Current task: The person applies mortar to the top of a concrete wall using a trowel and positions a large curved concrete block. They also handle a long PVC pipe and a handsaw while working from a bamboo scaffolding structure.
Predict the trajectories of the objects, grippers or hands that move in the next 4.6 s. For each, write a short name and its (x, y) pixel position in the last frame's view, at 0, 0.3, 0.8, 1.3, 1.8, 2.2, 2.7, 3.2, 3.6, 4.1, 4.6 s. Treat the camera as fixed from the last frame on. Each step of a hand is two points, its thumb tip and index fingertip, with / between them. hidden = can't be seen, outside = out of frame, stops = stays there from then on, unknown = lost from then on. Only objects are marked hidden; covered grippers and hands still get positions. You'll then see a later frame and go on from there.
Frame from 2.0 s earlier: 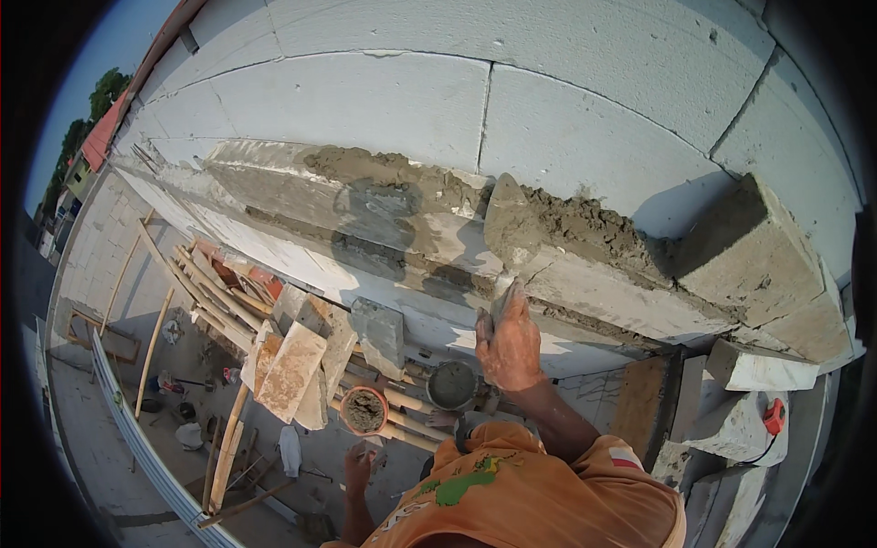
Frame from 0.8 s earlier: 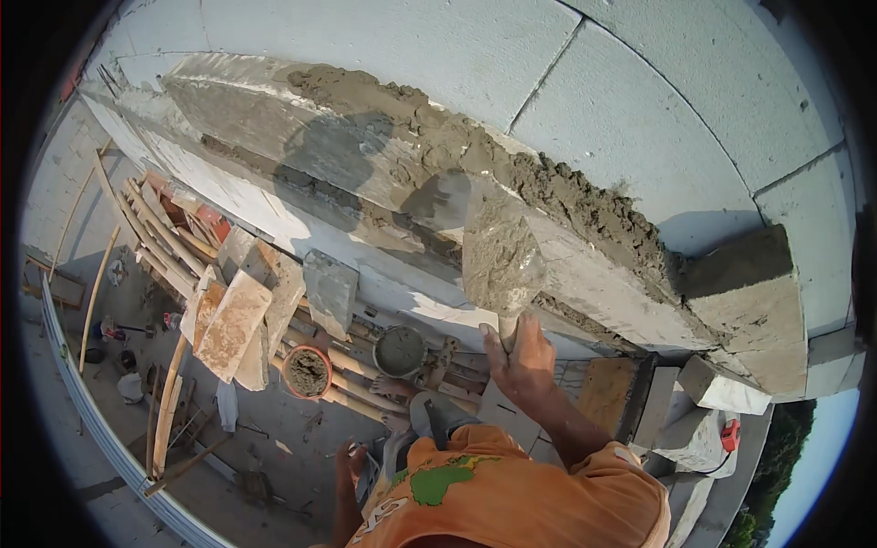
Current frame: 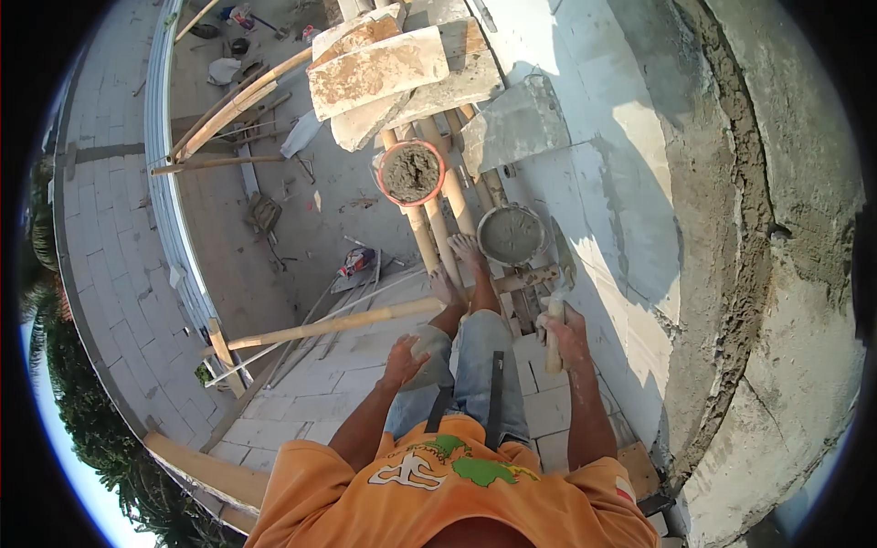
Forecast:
mortar-covered trowel: (558, 295) (488, 207) (431, 156) (427, 178) (438, 166) (430, 181) (440, 187) (590, 360) (737, 490) (737, 516) (735, 536)
left hand: (429, 355)/(418, 335) (444, 352)/(425, 333) (441, 342)/(420, 325) (445, 343)/(424, 328) (449, 345)/(426, 331) (450, 346)/(428, 330) (441, 340)/(422, 324) (450, 280)/(431, 228) (751, 347)/(766, 232) (776, 385)/(793, 277) (769, 383)/(791, 277)
right hand: (546, 319)/(543, 309) (497, 240)/(501, 230) (445, 171)/(445, 161) (444, 186)/(448, 186) (449, 177)/(454, 176) (439, 191)/(446, 193) (459, 208)/(461, 202) (587, 436)/(602, 382) outside/(704, 522) outside/(704, 544) outside

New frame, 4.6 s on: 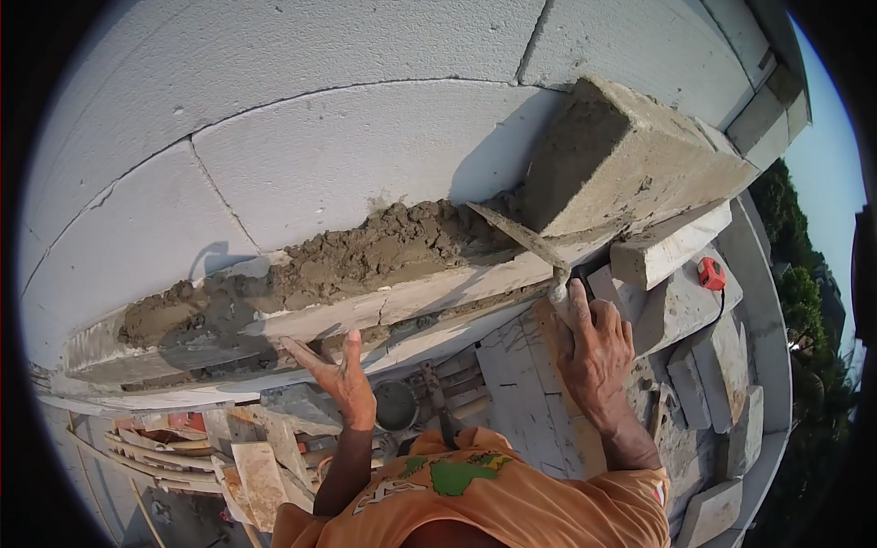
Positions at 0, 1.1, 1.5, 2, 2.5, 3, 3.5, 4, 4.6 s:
mortar-covered trowel: (539, 248) (545, 311) (547, 275) (552, 255) (545, 284) (550, 326) (528, 275) (544, 288) (490, 264)
left hand: (349, 336)/(285, 338) (357, 350)/(291, 336) (354, 356)/(291, 337) unknown
right hand: (564, 323)/(578, 281) (550, 383)/(567, 363) (569, 358)/(591, 319) (593, 336)/(602, 293) (596, 363)/(596, 317) (569, 397)/(583, 359) (574, 339)/(586, 317) (576, 349)/(595, 323) (572, 323)/(536, 298)

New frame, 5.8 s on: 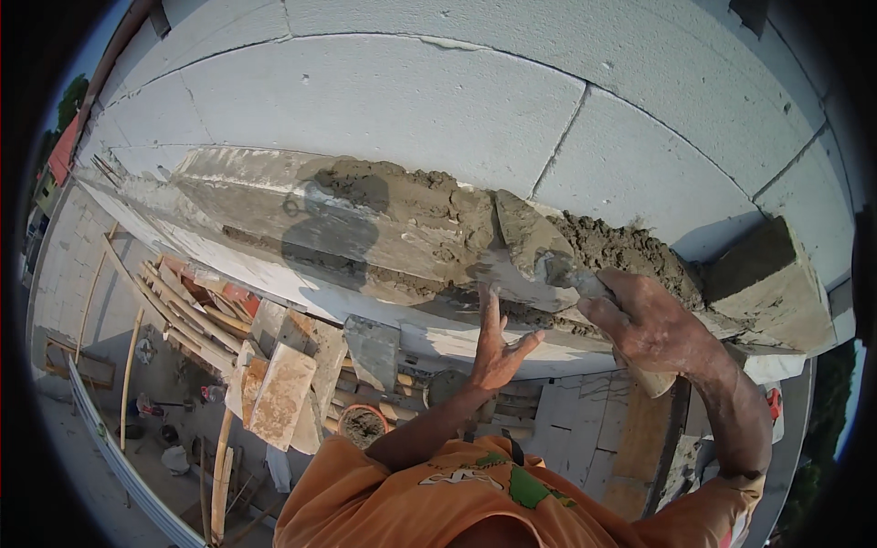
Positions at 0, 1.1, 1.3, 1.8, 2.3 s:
mortar-covered trowel: (544, 252) (595, 295) (617, 288) (619, 317) (454, 386)
left hand: (536, 336)/(490, 287) (482, 340)/(463, 295) (454, 341)/(435, 303) (379, 375)/(368, 361) (449, 458)/(433, 452)
right hand: (616, 325)/(589, 296) (625, 371)/(640, 336) (642, 366)/(659, 337) (631, 398)/(647, 372) (469, 392)/(466, 380)

